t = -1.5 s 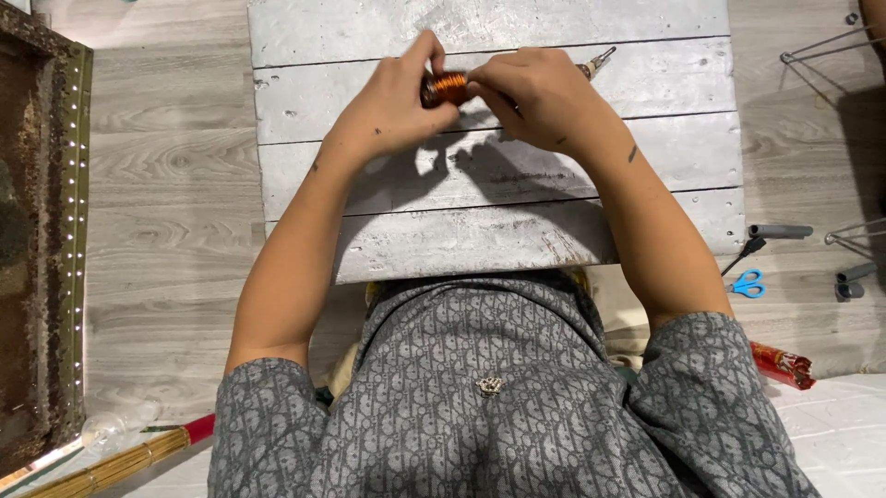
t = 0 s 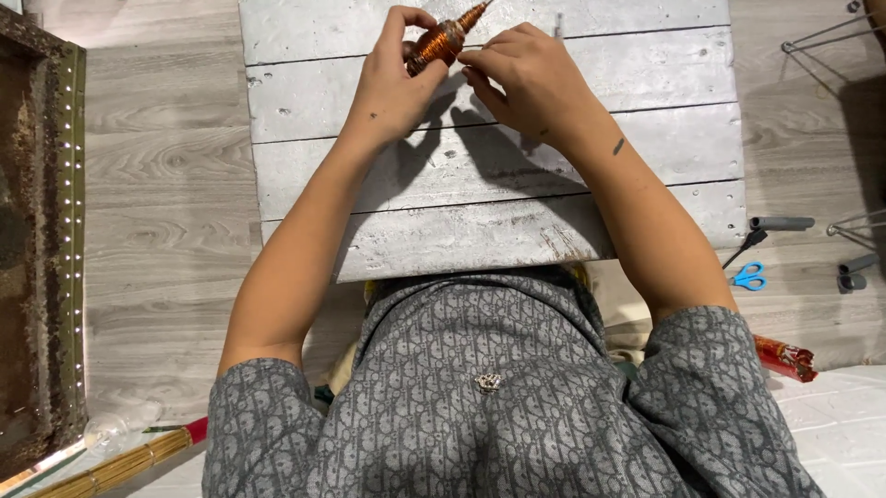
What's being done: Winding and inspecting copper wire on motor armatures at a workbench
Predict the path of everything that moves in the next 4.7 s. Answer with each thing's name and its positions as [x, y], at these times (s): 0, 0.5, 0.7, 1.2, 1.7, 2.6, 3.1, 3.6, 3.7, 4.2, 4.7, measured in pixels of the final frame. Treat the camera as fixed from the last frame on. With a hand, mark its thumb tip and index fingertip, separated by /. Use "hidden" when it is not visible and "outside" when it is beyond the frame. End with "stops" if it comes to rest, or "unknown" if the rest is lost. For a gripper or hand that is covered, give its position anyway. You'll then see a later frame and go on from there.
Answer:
copper-wound armature with tapered winding: [435, 47] [413, 23] [398, 19] [333, 2] outside [436, 38] [425, 27] [415, 19] [415, 20] [426, 65] [460, 88]
copper-wound armature with white shaft collar: [579, 65] [579, 65] [545, 75] [558, 61] [625, 9] [645, 15] stops
left hand: [440, 64]/[433, 31] [420, 10]/[416, 20] [402, 1]/[393, 15] outside outside [456, 58]/[430, 16] [453, 49]/[420, 6] [448, 35]/outside [443, 37]/[413, 2] [415, 78]/[421, 39] [467, 97]/[445, 68]
right hand: [470, 72]/[458, 61] [547, 59]/[551, 44] [526, 100]/[559, 84] [581, 80]/[578, 69] [617, 29]/[641, 14] [463, 61]/[459, 45] [485, 41]/[473, 46] [471, 90]/[453, 82] [475, 89]/[460, 80] [478, 85]/[461, 82] [471, 79]/[480, 82]

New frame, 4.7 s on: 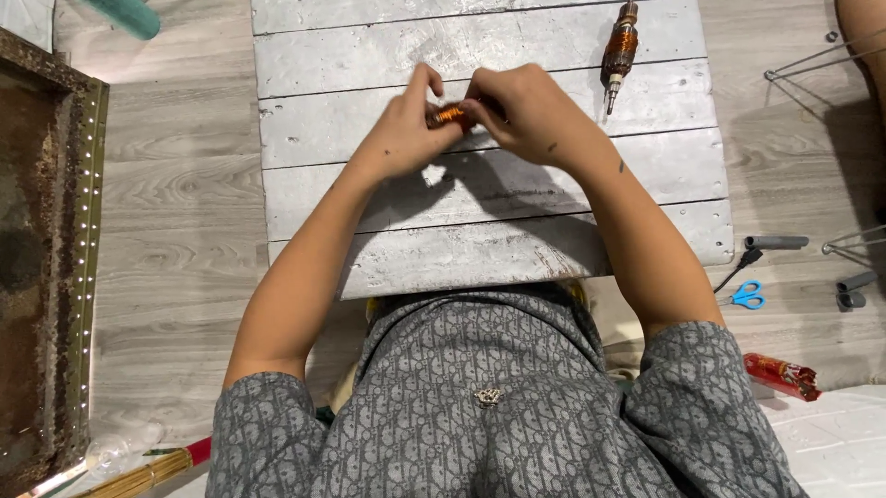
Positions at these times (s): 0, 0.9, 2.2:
copper-wound armature with tapered winding: [454, 116] [428, 77] [439, 77]
left hand: [460, 125]/[440, 99] [410, 55]/[455, 68] [435, 71]/[459, 62]
right hand: [463, 108]/[472, 111] [483, 94]/[466, 96] [525, 75]/[495, 66]

